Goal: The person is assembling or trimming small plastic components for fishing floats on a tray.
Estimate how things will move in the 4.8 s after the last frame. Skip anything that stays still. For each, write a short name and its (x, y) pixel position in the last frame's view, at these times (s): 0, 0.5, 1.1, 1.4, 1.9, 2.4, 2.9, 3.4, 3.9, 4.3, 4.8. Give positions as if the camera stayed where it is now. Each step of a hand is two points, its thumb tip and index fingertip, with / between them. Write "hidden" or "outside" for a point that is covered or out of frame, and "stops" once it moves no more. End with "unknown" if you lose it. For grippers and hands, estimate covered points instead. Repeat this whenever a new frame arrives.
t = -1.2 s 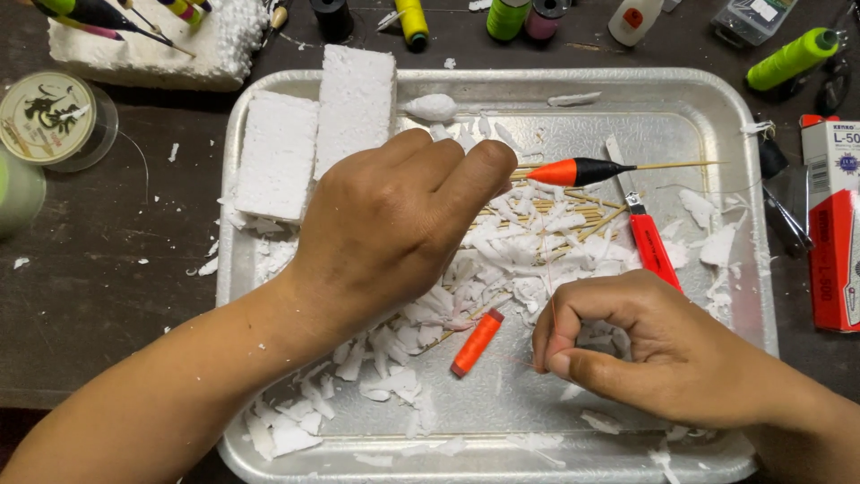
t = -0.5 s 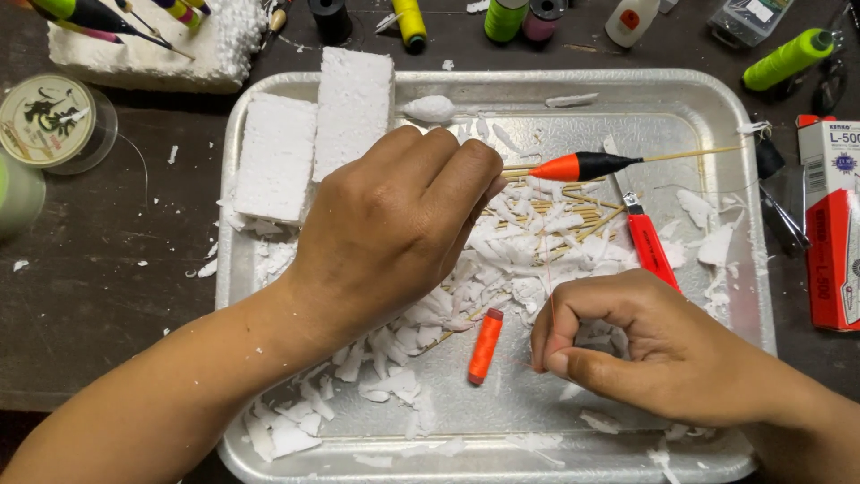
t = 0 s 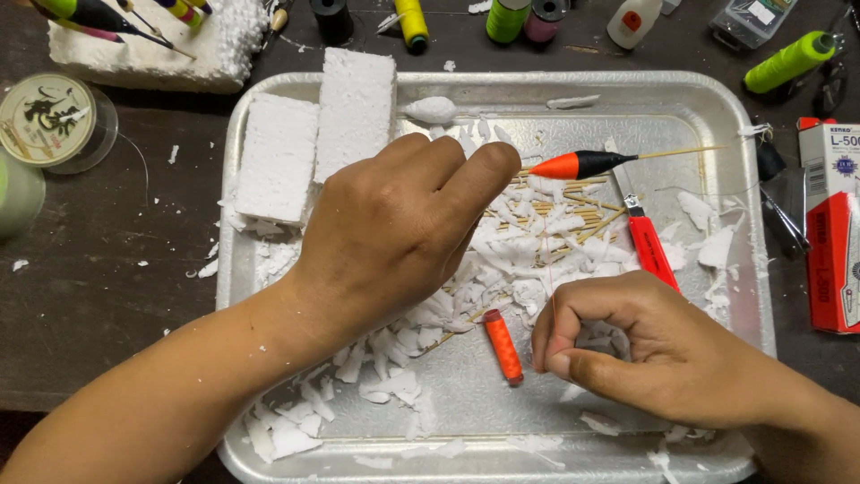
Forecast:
orange and black fishing float: (579, 164) (596, 169) (585, 162) (581, 149) (567, 132) (585, 150) (582, 154) (594, 170) (587, 175) (591, 165) (595, 170)
orange thread spool: (503, 346) (500, 348) (519, 346) (539, 344) (548, 337) (551, 335) (552, 334) (551, 333) (551, 327) (551, 320) (551, 338)
left hand: (458, 179)/(495, 157) (504, 170)/(478, 186) (470, 178)/(505, 171) (470, 157)/(480, 171) (463, 139)/(466, 166) (479, 148)/(467, 175) (471, 172)/(491, 168) (501, 166)/(471, 189) (508, 174)/(479, 183) (462, 176)/(481, 190) (480, 167)/(462, 205)
right hand: (556, 357)/(559, 374) (550, 357)/(560, 374) (552, 339)/(570, 363) (556, 324)/(569, 347) (562, 300)/(569, 316) (555, 308)/(558, 314) (550, 310)/(558, 322) (552, 308)/(559, 322) (550, 310)/(555, 322) (549, 312)/(549, 321) (553, 319)/(556, 322)

